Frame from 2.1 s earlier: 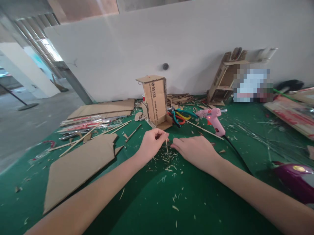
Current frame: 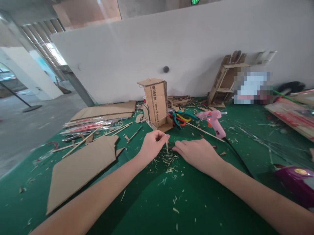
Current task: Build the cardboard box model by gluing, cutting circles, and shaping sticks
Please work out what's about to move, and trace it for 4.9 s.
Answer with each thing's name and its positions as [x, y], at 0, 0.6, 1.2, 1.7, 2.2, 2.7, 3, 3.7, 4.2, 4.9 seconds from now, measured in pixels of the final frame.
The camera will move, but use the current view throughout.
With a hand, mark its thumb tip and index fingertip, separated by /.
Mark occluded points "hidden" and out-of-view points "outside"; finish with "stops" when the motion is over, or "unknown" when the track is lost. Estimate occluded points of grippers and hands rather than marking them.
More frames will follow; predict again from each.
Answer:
short wooden stick: [167, 146] [166, 145] [166, 145] [165, 142] [165, 142] [164, 141] [165, 140] [165, 142] [164, 140] [170, 139]
slim craft knife: [172, 149] [171, 150] [171, 152] [171, 150] [171, 149] [172, 147] [172, 148] [171, 149] [172, 149] [181, 146]
left hand: [169, 135]/[167, 140] [169, 135]/[168, 141] [167, 134]/[167, 140] [164, 131]/[165, 135] [164, 131]/[166, 134] [163, 131]/[167, 133] [164, 131]/[167, 132] [164, 132]/[166, 133] [162, 129]/[163, 133] [168, 133]/[166, 137]
right hand: [175, 149]/[182, 150] [174, 147]/[180, 148] [174, 152]/[179, 152] [173, 151]/[180, 152] [174, 150]/[180, 151] [175, 147]/[183, 150] [174, 149]/[181, 151] [174, 150]/[180, 152] [175, 150]/[182, 153] [182, 147]/[178, 145]

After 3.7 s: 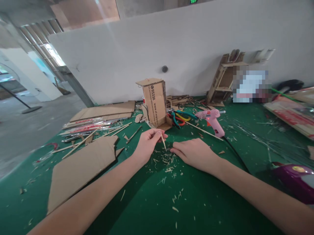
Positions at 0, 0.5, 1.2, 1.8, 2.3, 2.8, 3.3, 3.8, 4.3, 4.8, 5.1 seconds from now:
short wooden stick: [163, 142] [163, 139] [168, 139] [166, 138] [166, 137] [169, 134] [167, 140] stops
slim craft knife: [170, 149] [171, 149] [180, 145] [182, 143] [180, 143] [190, 140] [180, 147] [174, 142] [172, 144] [171, 144] [172, 147]
left hand: [163, 131]/[165, 133] [161, 129]/[162, 133] [167, 133]/[164, 137] [172, 140]/[169, 140] [172, 138]/[169, 139] [169, 137]/[170, 138] [172, 142]/[171, 138] [168, 138]/[170, 134] [167, 135]/[169, 138] stops
right hand: [173, 149]/[179, 151] [173, 149]/[180, 152] [181, 146]/[177, 145] [183, 145]/[179, 143] [181, 145]/[180, 143] [185, 140]/[182, 135] [181, 148]/[175, 146] [180, 143]/[178, 143] [180, 144]/[177, 146] [182, 144]/[177, 145] [185, 148]/[177, 149]

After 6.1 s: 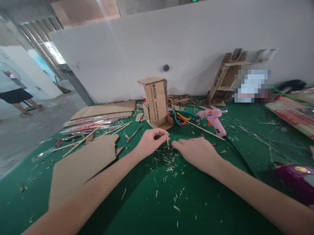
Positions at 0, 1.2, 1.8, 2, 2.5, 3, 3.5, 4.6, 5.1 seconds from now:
right hand: [184, 147]/[178, 147] [180, 147]/[179, 147] [175, 148]/[181, 150] [176, 145]/[180, 148] [175, 147]/[179, 149] [177, 146]/[178, 149] [177, 148]/[179, 151] [176, 147]/[178, 149] [178, 145]/[178, 147]

